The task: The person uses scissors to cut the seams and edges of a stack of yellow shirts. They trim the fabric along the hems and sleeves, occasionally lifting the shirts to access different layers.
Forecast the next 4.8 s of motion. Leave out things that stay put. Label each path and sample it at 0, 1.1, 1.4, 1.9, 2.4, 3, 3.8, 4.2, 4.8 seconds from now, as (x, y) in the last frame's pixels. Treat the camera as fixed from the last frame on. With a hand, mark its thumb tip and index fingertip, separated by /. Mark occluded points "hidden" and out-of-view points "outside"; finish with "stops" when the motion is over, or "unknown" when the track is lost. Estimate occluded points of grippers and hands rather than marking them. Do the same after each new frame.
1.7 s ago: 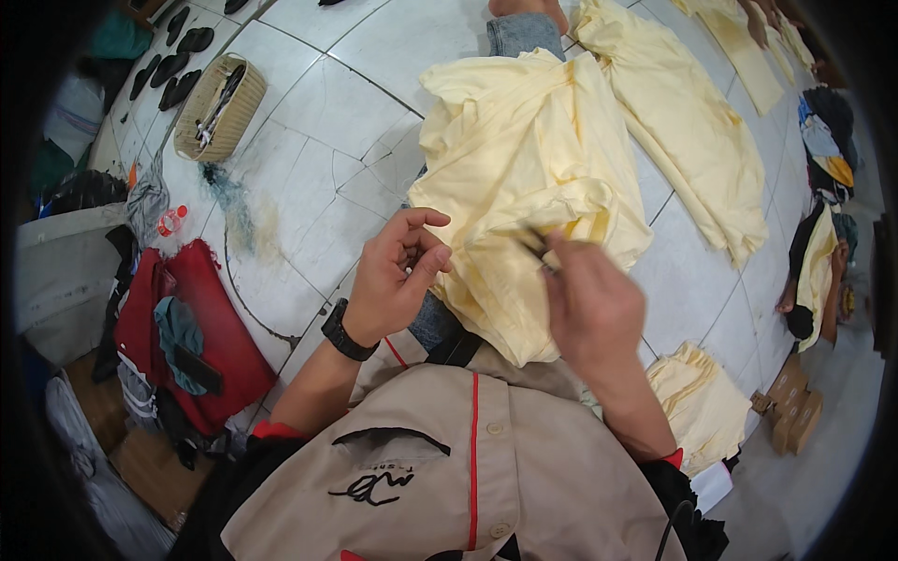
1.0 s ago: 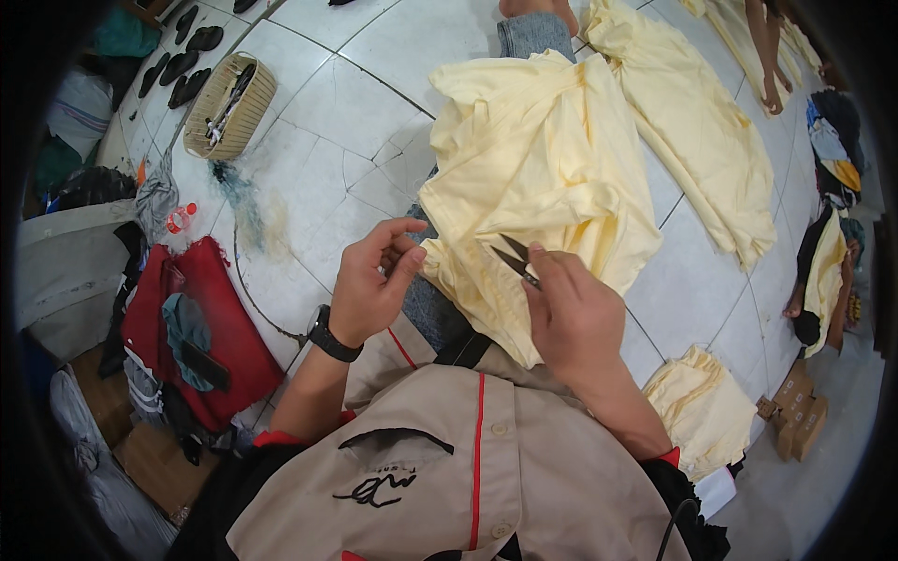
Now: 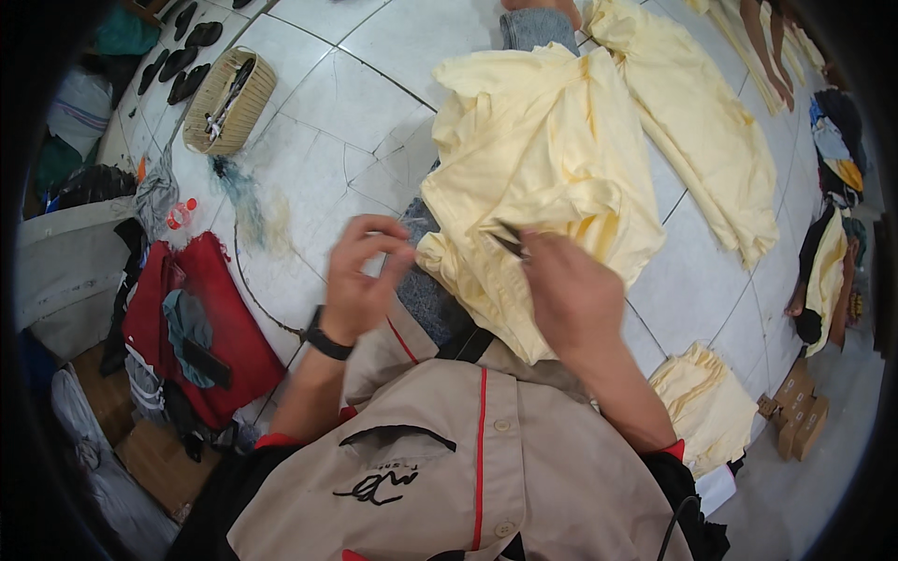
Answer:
red-handled thread snips: (518, 245) (555, 320) (638, 244) (576, 284) (649, 291) (582, 272) (570, 269) (565, 262) (572, 276)
left hand: (410, 256)/(405, 251) (442, 278)/(439, 275) (265, 232)/(254, 212) (330, 234)/(320, 212) (475, 235)/(493, 209) (521, 257)/(528, 247) (517, 259)/(522, 252) (518, 264)/(524, 255) (455, 266)/(462, 260)
right hand: (538, 269)/(530, 231) (567, 347)/(565, 310) (607, 241)/(623, 207) (528, 278)/(545, 254) (630, 298)/(640, 285) (585, 288)/(590, 255) (583, 297)/(581, 258) (576, 289)/(579, 251) (580, 290)/(584, 257)

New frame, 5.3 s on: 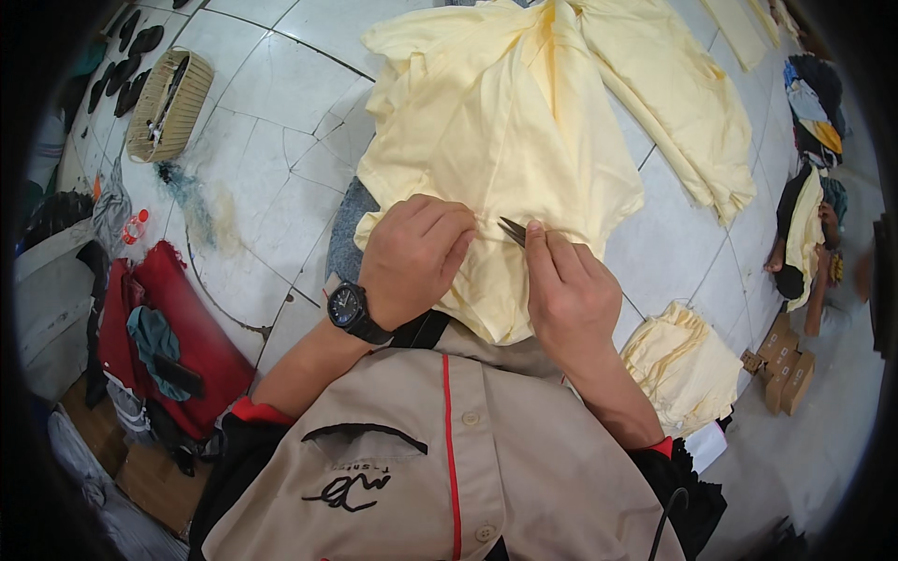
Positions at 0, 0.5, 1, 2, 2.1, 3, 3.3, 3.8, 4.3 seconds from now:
red-handled thread snips: (521, 236) (560, 252) (593, 175) (551, 197) (542, 197) (496, 206) (555, 205) (551, 191) (495, 204)
left hand: (464, 234)/(469, 224) (251, 244)/(245, 237) (437, 181)/(445, 154) (484, 192)/(483, 177) (479, 197)/(478, 187) (428, 209)/(426, 204) (271, 222)/(262, 203) (459, 176)/(456, 185) (451, 186)/(459, 180)
right hand: (539, 267)/(536, 223) (555, 270)/(558, 223) (577, 173)/(586, 171) (532, 209)/(548, 170) (529, 213)/(542, 176) (519, 231)/(516, 196) (538, 217)/(547, 182) (533, 207)/(546, 174) (517, 239)/(509, 194)

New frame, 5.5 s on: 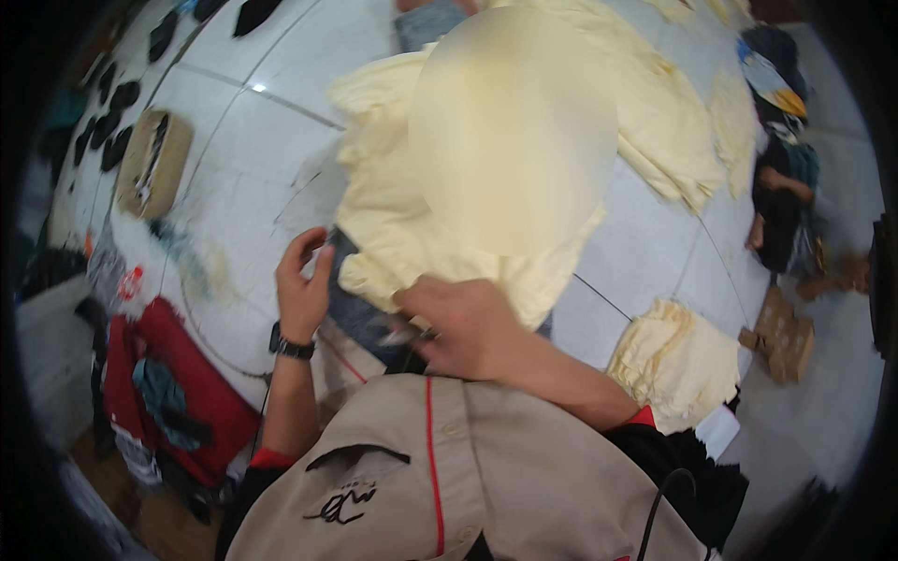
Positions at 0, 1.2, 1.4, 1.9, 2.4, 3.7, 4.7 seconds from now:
red-handled thread snips: (411, 330) (616, 257) (542, 239) (507, 251) (474, 269) (521, 258) (521, 288)
left hand: (327, 248)/(321, 231) (386, 266)/(401, 237) (437, 277)/(431, 250) (441, 270)/(443, 259) (429, 276)/(437, 264) (305, 291)/(297, 290) (432, 281)/(432, 251)
right hand: (409, 322)/(397, 297) (593, 270)/(608, 235) (548, 248)/(551, 211) (495, 265)/(498, 227) (497, 285)/(482, 255) (508, 273)/(518, 235) (526, 293)/(518, 278)

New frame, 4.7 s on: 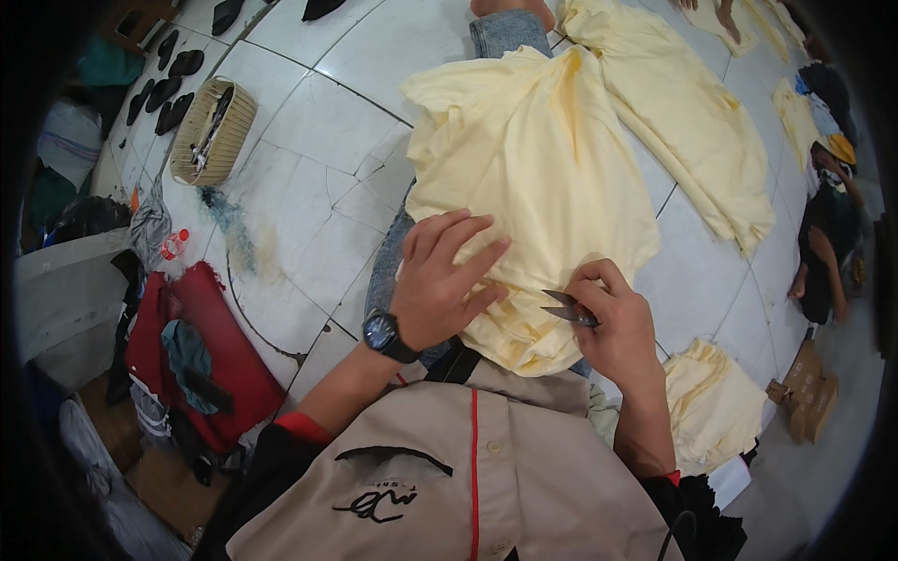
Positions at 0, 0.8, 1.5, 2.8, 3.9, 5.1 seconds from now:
red-handled thread snips: (575, 311) (655, 241) (587, 222) (597, 236) (553, 244) (510, 286)
left hand: (489, 290)/(495, 262) (488, 240)/(486, 199) (525, 222)/(518, 216) (523, 242)/(524, 230) (468, 234)/(473, 236) (374, 239)/(371, 221)
right hand: (579, 318)/(574, 302) (627, 240)/(629, 227) (576, 235)/(587, 207) (583, 247)/(592, 218) (564, 261)/(565, 233) (510, 286)/(516, 263)

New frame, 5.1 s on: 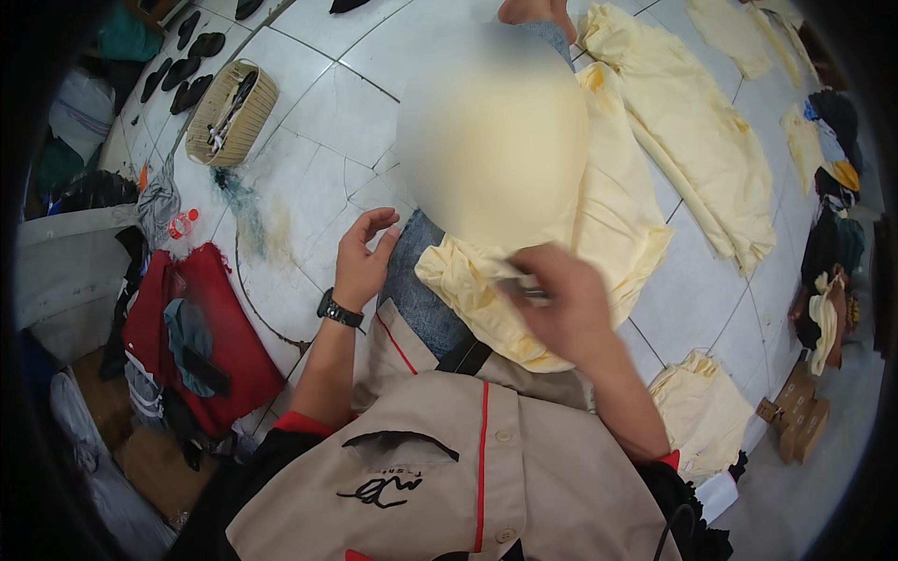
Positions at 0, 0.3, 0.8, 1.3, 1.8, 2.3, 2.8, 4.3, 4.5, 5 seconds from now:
red-handled thread snips: (525, 285) (522, 282) (683, 265) (560, 269) (545, 261) (542, 262) (543, 260) (624, 274) (617, 234) (603, 245)
stack of pale yellow shirts: (536, 215) (543, 207) (550, 209) (545, 208) (544, 206) (546, 209) (545, 207) (546, 204) (549, 203) (554, 204)
left hand: (391, 232)/(388, 214) (422, 239)/(417, 205) (492, 265)/(506, 243) (522, 261)/(524, 254) (517, 266)/(519, 258) (504, 268)/(505, 262) (489, 274)/(491, 268) (503, 237)/(513, 209) (509, 215)/(515, 196) (542, 233)/(548, 217)
right hand: (525, 284)/(532, 262) (520, 288)/(524, 271) (660, 278)/(686, 241) (576, 289)/(571, 259) (563, 291)/(560, 256) (559, 290)/(556, 258) (561, 290)/(560, 256) (606, 271)/(607, 255) (613, 251)/(616, 227) (587, 256)/(604, 227)

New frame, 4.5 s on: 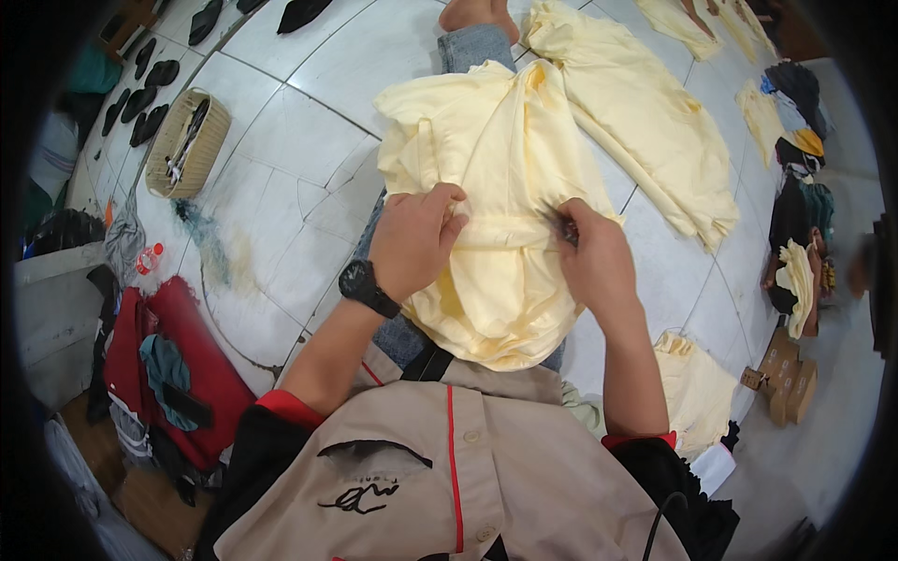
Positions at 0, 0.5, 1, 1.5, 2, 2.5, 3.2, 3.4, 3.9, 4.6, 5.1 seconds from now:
red-handled thread snips: (564, 227) (548, 240) (536, 250) (515, 247) (547, 249) (525, 253) (550, 250) (548, 254) (539, 244) (663, 219) hidden
left hand: (453, 222)/(456, 202) (487, 235)/(492, 219) (483, 235)/(483, 224) (476, 233)/(482, 226) (303, 250)/(298, 241) (486, 242)/(482, 237) (377, 239)/(379, 229) (435, 236)/(440, 226) (271, 256)/(257, 242) (307, 253)/(287, 242) (287, 233)/(278, 216)
right hand: (562, 244)/(562, 220) (534, 252)/(548, 222) (539, 264)/(543, 238) (535, 267)/(528, 237) (538, 263)/(546, 234) (539, 271)/(534, 240) (539, 263)/(549, 230) (540, 265)/(550, 231) (541, 240)/(538, 217) (659, 193)/(645, 188) (529, 37)/(532, 56)

